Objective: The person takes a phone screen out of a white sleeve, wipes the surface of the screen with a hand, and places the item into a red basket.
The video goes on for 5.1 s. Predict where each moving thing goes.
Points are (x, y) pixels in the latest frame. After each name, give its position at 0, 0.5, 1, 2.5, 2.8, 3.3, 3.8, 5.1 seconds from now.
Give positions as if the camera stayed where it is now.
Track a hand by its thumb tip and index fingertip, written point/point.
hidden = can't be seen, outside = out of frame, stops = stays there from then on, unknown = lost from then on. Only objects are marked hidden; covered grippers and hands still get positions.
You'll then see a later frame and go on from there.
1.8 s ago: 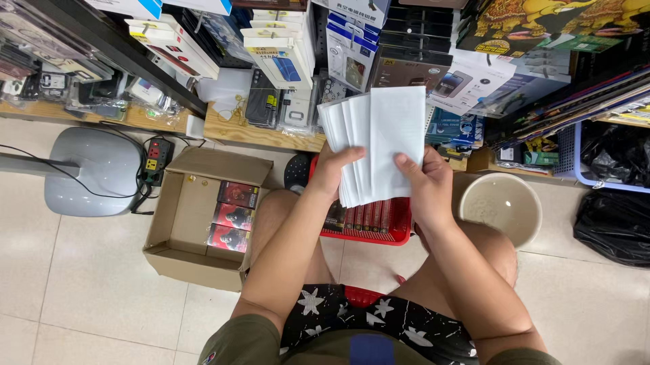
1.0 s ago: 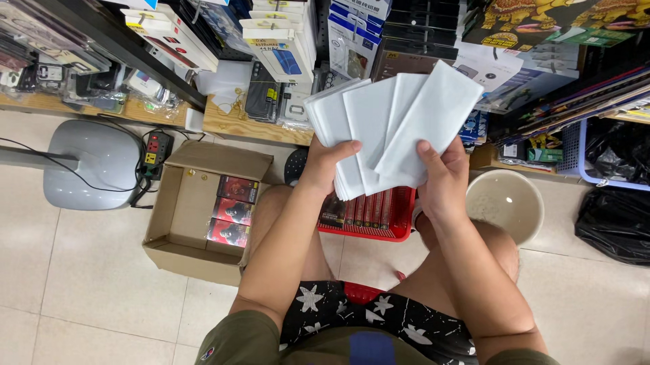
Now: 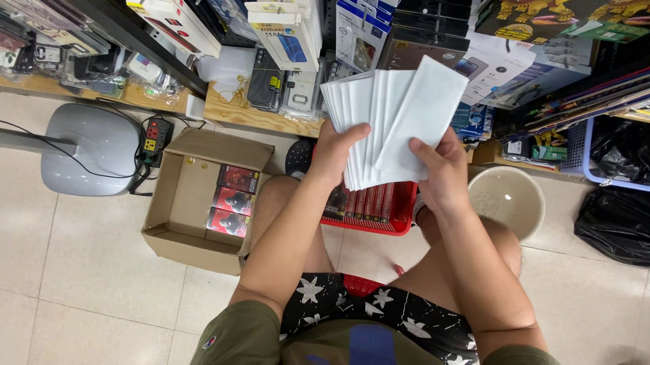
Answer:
stack of white sleeves: (370, 124) (371, 123) (367, 127) (390, 123) (387, 127) (378, 116) (366, 197) (374, 198)
single white sleeve: (420, 117) (420, 117) (402, 125) (392, 128) (389, 135) (460, 109) (443, 118) (378, 116)
left hand: (371, 129)/(360, 107) (374, 124)/(366, 107) (361, 110)/(365, 114) (381, 149)/(378, 113) (378, 130)/(377, 111) (369, 114)/(370, 105) (364, 189)/(352, 180) (375, 97)/(377, 100)
right hand: (415, 135)/(423, 121) (415, 136)/(422, 120) (401, 139)/(401, 122) (467, 120)/(434, 96) (392, 134)/(414, 106) (450, 116)/(453, 113) (450, 108)/(454, 116) (372, 153)/(367, 150)

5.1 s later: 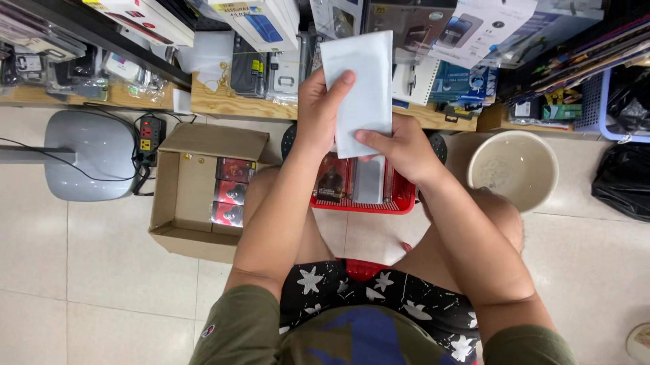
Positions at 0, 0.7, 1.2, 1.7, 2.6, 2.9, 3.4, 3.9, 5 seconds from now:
single white sleeve: (359, 94) (366, 99) (365, 103) (358, 119) (403, 172) (406, 183) (408, 183) (381, 202) (353, 179)
black glass phone screen: hidden hidden hidden (357, 53) (444, 109) (464, 116) (504, 111) (415, 146) (371, 119)
left hand: (350, 75)/(354, 77) (358, 80)/(356, 92) (360, 88)/(356, 100) (326, 79)/(388, 96) (399, 131)/(441, 152) (402, 136)/(448, 164) (410, 135)/(452, 169) (389, 123)/(440, 144) (348, 101)/(379, 91)
right hand: (358, 135)/(354, 132) (356, 148)/(359, 140) (360, 138)/(361, 139) (367, 145)/(364, 147) (468, 84)/(457, 83) (531, 64)/(457, 65) (624, 55)/(559, 47) (478, 71)/(420, 95) (388, 150)/(381, 92)

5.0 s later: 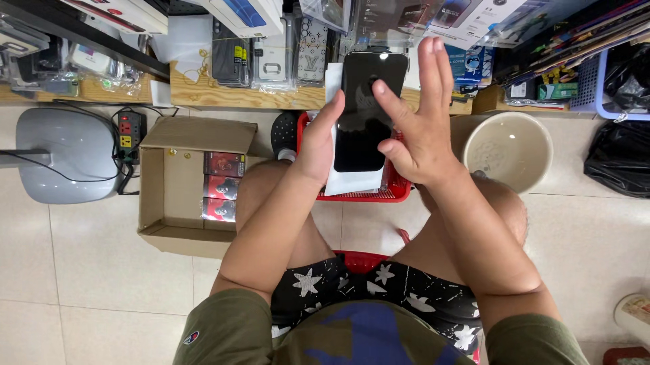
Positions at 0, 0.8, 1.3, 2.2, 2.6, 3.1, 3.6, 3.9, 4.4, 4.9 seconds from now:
single white sleeve: (350, 178) (349, 178) (326, 165) (350, 183) (357, 177) (357, 179) (340, 172) (328, 165) (346, 175) (353, 186)
black glass phone screen: (369, 113) (371, 115) (331, 91) (368, 121) (379, 122) (367, 116) (358, 106) (332, 89) (349, 105) (357, 122)
left hand: (343, 93)/(376, 81) (346, 95)/(385, 87) (300, 65)/(353, 63) (339, 84)/(380, 83) (358, 100)/(393, 88) (338, 94)/(383, 89) (330, 84)/(372, 71) (297, 65)/(363, 71) (312, 66)/(373, 83) (341, 80)/(383, 99)
right hand: (388, 147)/(379, 83) (394, 127)/(411, 60) (330, 186)/(318, 131) (359, 163)/(346, 112) (379, 148)/(390, 81) (396, 124)/(413, 53) (349, 175)/(337, 116) (332, 199)/(313, 149) (381, 143)/(382, 77) (400, 141)/(402, 66)

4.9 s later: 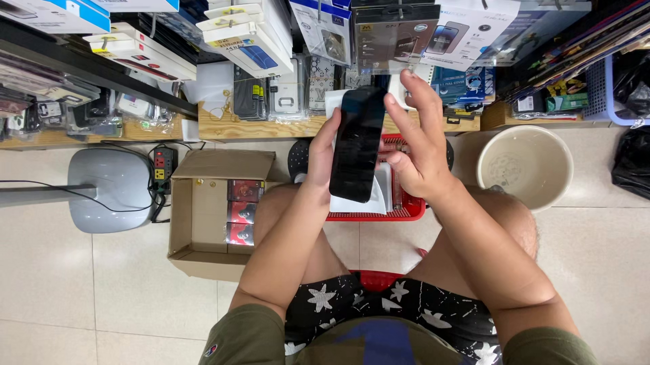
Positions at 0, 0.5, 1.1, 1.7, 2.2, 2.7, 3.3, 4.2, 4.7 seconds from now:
single white sleeve: (357, 203) (346, 186) (332, 174) (337, 187) (332, 159) (336, 156) (328, 154) (363, 144) (369, 139)
black glass phone screen: (357, 145) (332, 126) (356, 149) (328, 130) (316, 118) (329, 114) (325, 117) (376, 134) (386, 137)
left hand: (340, 109)/(379, 123) (311, 97)/(347, 104) (345, 110)/(387, 107) (298, 102)/(347, 89) (277, 103)/(289, 77) (284, 103)/(295, 83) (281, 96)/(291, 75) (394, 152)/(373, 81) (398, 162)/(380, 89)
right hand: (391, 158)/(388, 94) (364, 194)/(346, 139) (397, 164)/(383, 109) (368, 197)/(347, 144) (371, 186)/(352, 142) (356, 192)/(342, 149) (362, 202)/(345, 159) (398, 168)/(370, 125) (400, 163)/(388, 107)

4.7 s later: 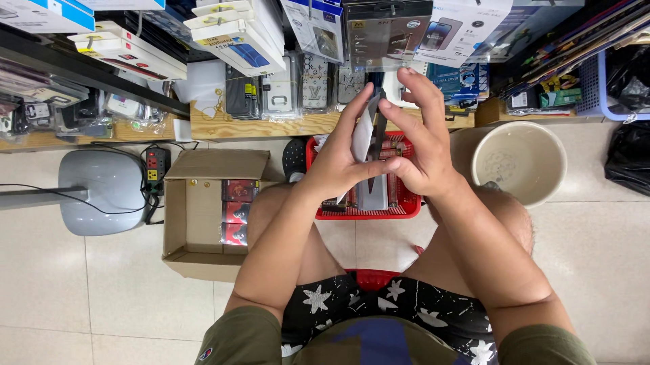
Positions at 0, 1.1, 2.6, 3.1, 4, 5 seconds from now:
single white sleeve: (361, 139) (342, 117) (337, 133) (338, 132) (370, 118) (382, 133)
black glass phone screen: (377, 138) (430, 123) (443, 124) (437, 117) (470, 88) (445, 96)
left hand: (390, 162)/(371, 89) (367, 125)/(341, 75) (341, 110)/(323, 76) (343, 109)/(325, 73) (366, 123)/(368, 125) (380, 131)/(385, 121)
right hand: (391, 164)/(379, 107) (476, 97)/(421, 65) (499, 88)/(432, 59) (487, 78)/(429, 57) (534, 65)/(500, 37) (472, 85)/(495, 56)

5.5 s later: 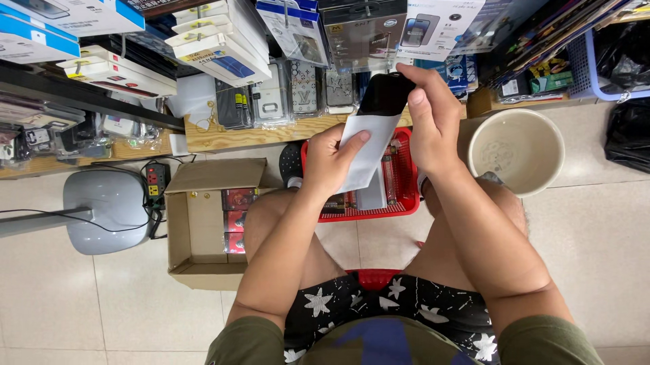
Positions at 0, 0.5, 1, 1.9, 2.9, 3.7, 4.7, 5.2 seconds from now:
single white sleeve: (364, 152) (366, 168) (367, 173) (367, 157) (351, 134) (353, 118) (358, 138) (356, 140)
black glass phone screen: (384, 99) (390, 110) (407, 102) (385, 108) hidden hidden hidden hidden
left hand: (365, 134)/(365, 138) (372, 145)/(375, 137) (376, 155)/(375, 146) (356, 127)/(352, 138) (321, 111)/(325, 115) (331, 124)/(322, 115) (340, 137)/(343, 128) (337, 139)/(343, 140)
right hand: (418, 94)/(401, 67) (416, 82)/(405, 84) (432, 74)/(425, 74) (403, 89)/(394, 93) (362, 131)/(362, 97) (380, 111)/(390, 104) (373, 129)/(369, 122) (368, 133)/(365, 125)

